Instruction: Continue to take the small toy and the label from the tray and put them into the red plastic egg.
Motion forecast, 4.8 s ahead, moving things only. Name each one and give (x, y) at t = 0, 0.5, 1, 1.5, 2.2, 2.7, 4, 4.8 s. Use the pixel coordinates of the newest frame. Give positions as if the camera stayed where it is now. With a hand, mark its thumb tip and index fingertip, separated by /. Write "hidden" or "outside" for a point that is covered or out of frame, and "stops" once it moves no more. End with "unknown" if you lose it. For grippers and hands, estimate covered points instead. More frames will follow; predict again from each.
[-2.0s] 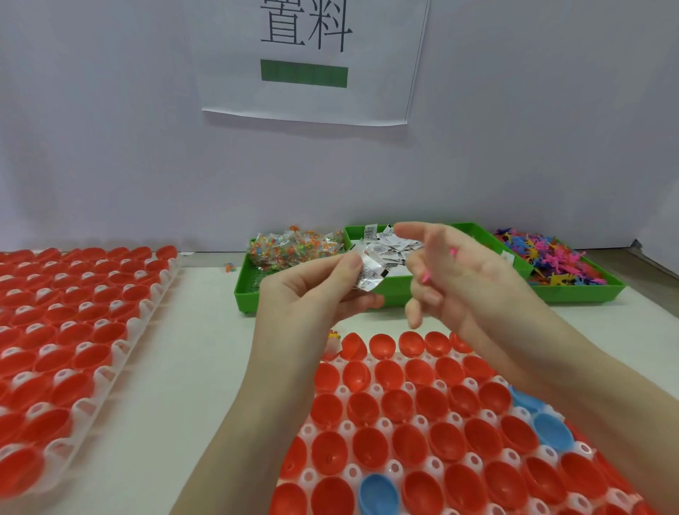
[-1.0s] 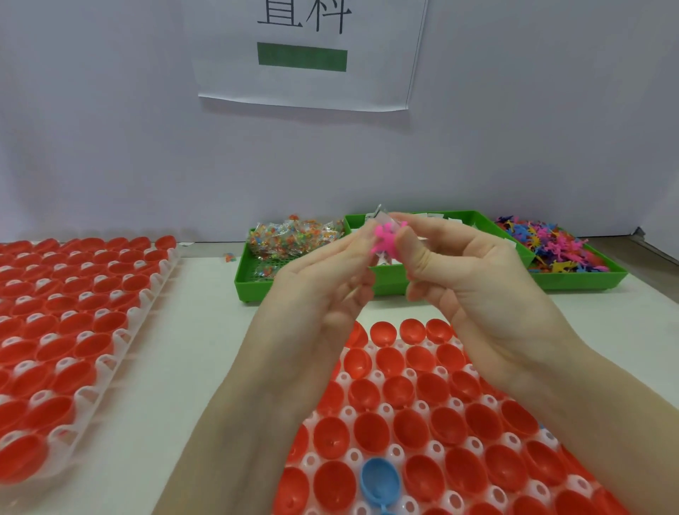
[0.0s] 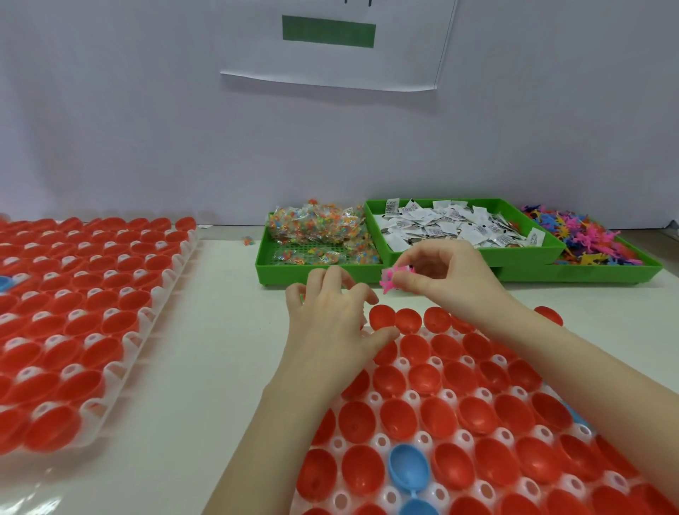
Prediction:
pink plastic toy: (393, 278) (388, 311) (385, 316) (382, 322) (391, 321) stops
small clear candy packet: hidden hidden hidden hidden hidden hidden (364, 252) (406, 257)
left hand: (404, 318)/(380, 287) (404, 321)/(390, 302) (403, 318)/(384, 306) (406, 322)/(387, 282) (310, 219)/(320, 230) (343, 246)/(321, 257) (366, 240)/(355, 223) (408, 245)/(418, 231)
right hand: (385, 274)/(390, 273) (373, 309)/(366, 306) (387, 315)/(383, 325) (379, 324)/(363, 304) (587, 198)/(580, 201) (549, 261)/(547, 256) (444, 236)/(446, 236) (444, 191)/(442, 188)

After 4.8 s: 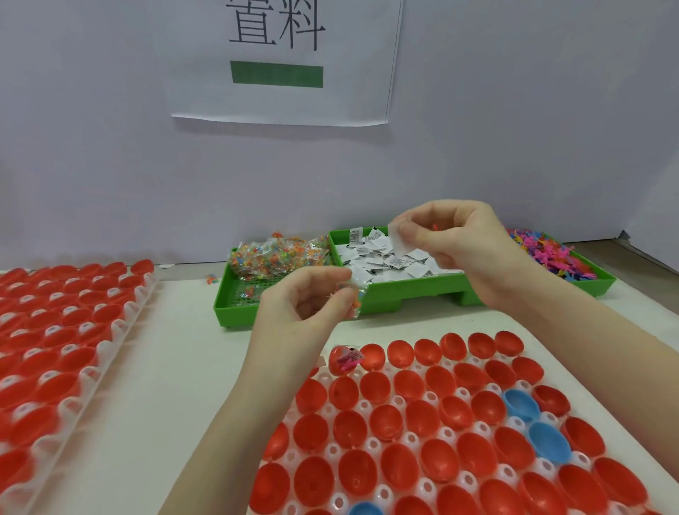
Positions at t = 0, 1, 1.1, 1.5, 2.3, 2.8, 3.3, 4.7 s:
orange plastic toy: (436, 227) (411, 252) (410, 261) (406, 258) (375, 316) (370, 310) (372, 289) hidden
white paper label: (401, 238) (375, 285) (377, 285) (380, 284) (362, 308) (355, 305) (359, 283) hidden
left hand: (356, 287)/(363, 274) (383, 274)/(398, 267) (386, 279)/(405, 267) (392, 289)/(412, 262) (372, 342)/(373, 224) (380, 364)/(374, 283) (369, 305)/(372, 282) (393, 348)/(379, 314)
right hand: (389, 230)/(388, 226) (412, 252)/(413, 198) (415, 262)/(408, 211) (412, 263)/(405, 220) (376, 311)/(331, 261) (361, 324)/(331, 258) (359, 288)/(338, 270) (365, 355)/(362, 333)

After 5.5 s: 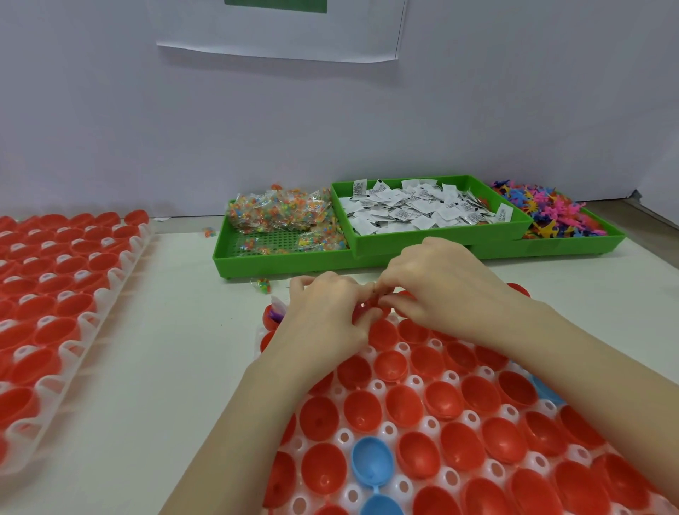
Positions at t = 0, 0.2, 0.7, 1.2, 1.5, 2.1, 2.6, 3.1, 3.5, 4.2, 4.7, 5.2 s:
yellow plastic toy: hidden hidden hidden hidden hidden hidden hidden hidden (482, 168) (469, 186) (433, 212) (418, 216)
white paper label: hidden hidden hidden hidden hidden hidden hidden hidden (418, 182) (364, 215) (389, 228) (398, 222)
small clear candy packet: hidden hidden hidden hidden hidden hidden (313, 244) (328, 236) (369, 251) (384, 234) hidden hidden
left hand: (381, 294)/(376, 304) (384, 295)/(385, 284) (394, 294)/(371, 232) (280, 228)/(277, 226) (312, 244)/(289, 233) (279, 212)/(275, 209) (315, 222)/(306, 195) (361, 233)/(340, 197) (370, 224)/(379, 212) (385, 221)/(360, 176) (405, 234)/(424, 204) (444, 237)/(455, 171)
right hand: (366, 291)/(361, 287) (372, 294)/(361, 277) (394, 280)/(383, 258) (525, 227)/(531, 220) (521, 234)/(524, 234) (558, 215)/(547, 205) (468, 153)/(453, 160) (409, 227)/(435, 224) (419, 169)/(428, 174) (450, 125)/(389, 162) (460, 202)/(437, 180) (436, 201)/(425, 173)

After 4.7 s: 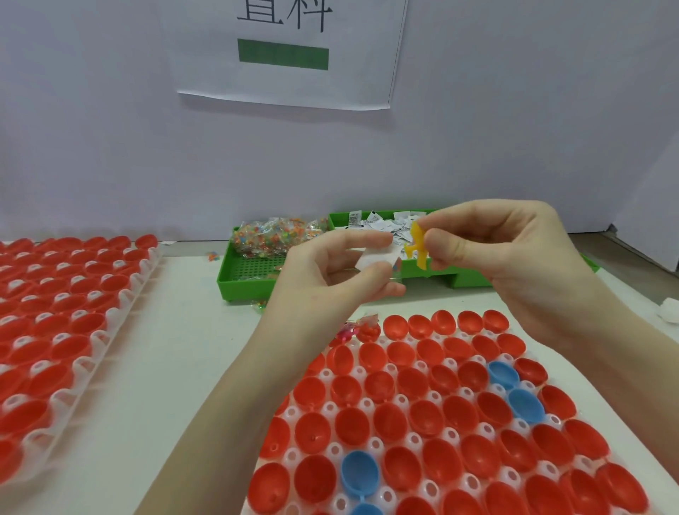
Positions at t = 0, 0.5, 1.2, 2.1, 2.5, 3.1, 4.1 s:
yellow plastic toy: (418, 245) (406, 249) (396, 280) (400, 313) (401, 324) stops
white paper label: (380, 258) (388, 254) hidden hidden hidden (401, 330) (401, 330)
left hand: (390, 267)/(406, 242) (422, 271)/(429, 218) (394, 282)/(386, 207) (408, 330)/(387, 325) (414, 334)/(385, 317) (275, 255)/(255, 247) (296, 248)/(282, 236)
right hand: (432, 244)/(414, 225) (414, 241)/(404, 220) (392, 284)/(374, 275) (397, 318)/(389, 320) (401, 320)/(388, 291) (498, 259)/(518, 256) (425, 241)/(443, 242)

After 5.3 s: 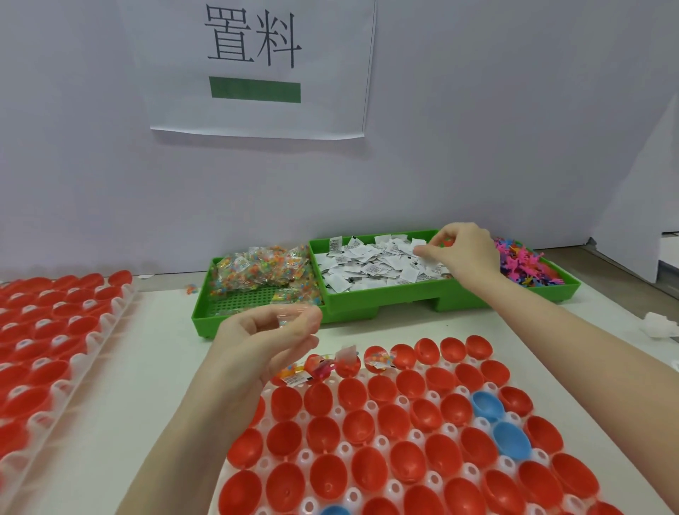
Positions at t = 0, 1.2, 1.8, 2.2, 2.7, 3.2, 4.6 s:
red plastic toy: hidden (401, 269) (402, 265) (405, 260) (391, 284) (384, 297) hidden
white paper label: (418, 247) (376, 316) (360, 305) (357, 296) (377, 299) hidden hidden
small clear candy packet: (289, 320) (361, 332) (371, 329) (371, 319) (406, 314) hidden hidden
left hand: (316, 318)/(321, 312) (364, 326)/(383, 321) (392, 326)/(391, 292) (370, 309)/(377, 293) (406, 318)/(410, 285) (389, 311)/(372, 251) (421, 361)/(386, 329)
right hand: (412, 241)/(428, 247) (356, 310)/(379, 309) (381, 235)/(352, 253) (414, 272)/(388, 254) (405, 289)/(381, 280) (383, 310)/(371, 290) (402, 335)/(391, 319)

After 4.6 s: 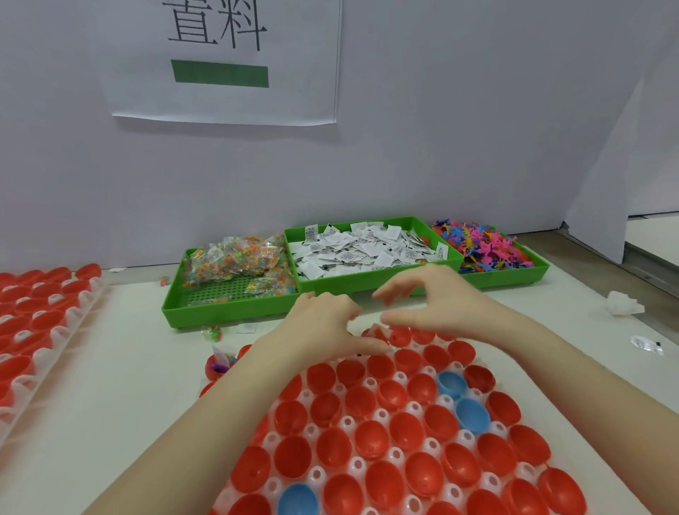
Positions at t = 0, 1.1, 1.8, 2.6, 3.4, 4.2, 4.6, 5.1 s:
dark blue plastic toy: hidden (475, 243) (457, 232) (423, 210) (432, 281) (388, 311) (394, 290) (417, 310)
white paper label: hidden hidden (392, 242) (385, 218) (371, 307) (390, 327) (391, 302) (413, 316)
small clear candy packet: hidden hidden (224, 252) (269, 277) hidden hidden hidden hidden
left hand: (392, 342)/(361, 312) (240, 284)/(237, 282) (212, 248)/(221, 245) (260, 247)/(282, 261) (386, 304)/(377, 258) (393, 323)/(411, 282) (386, 288)/(371, 237) (423, 324)/(388, 279)
right hand: (372, 317)/(362, 302) (470, 242)/(470, 240) (384, 256)/(388, 253) (382, 202)/(392, 216) (424, 242)/(368, 245) (397, 308)/(374, 285) (394, 279)/(380, 253) (417, 299)/(404, 302)

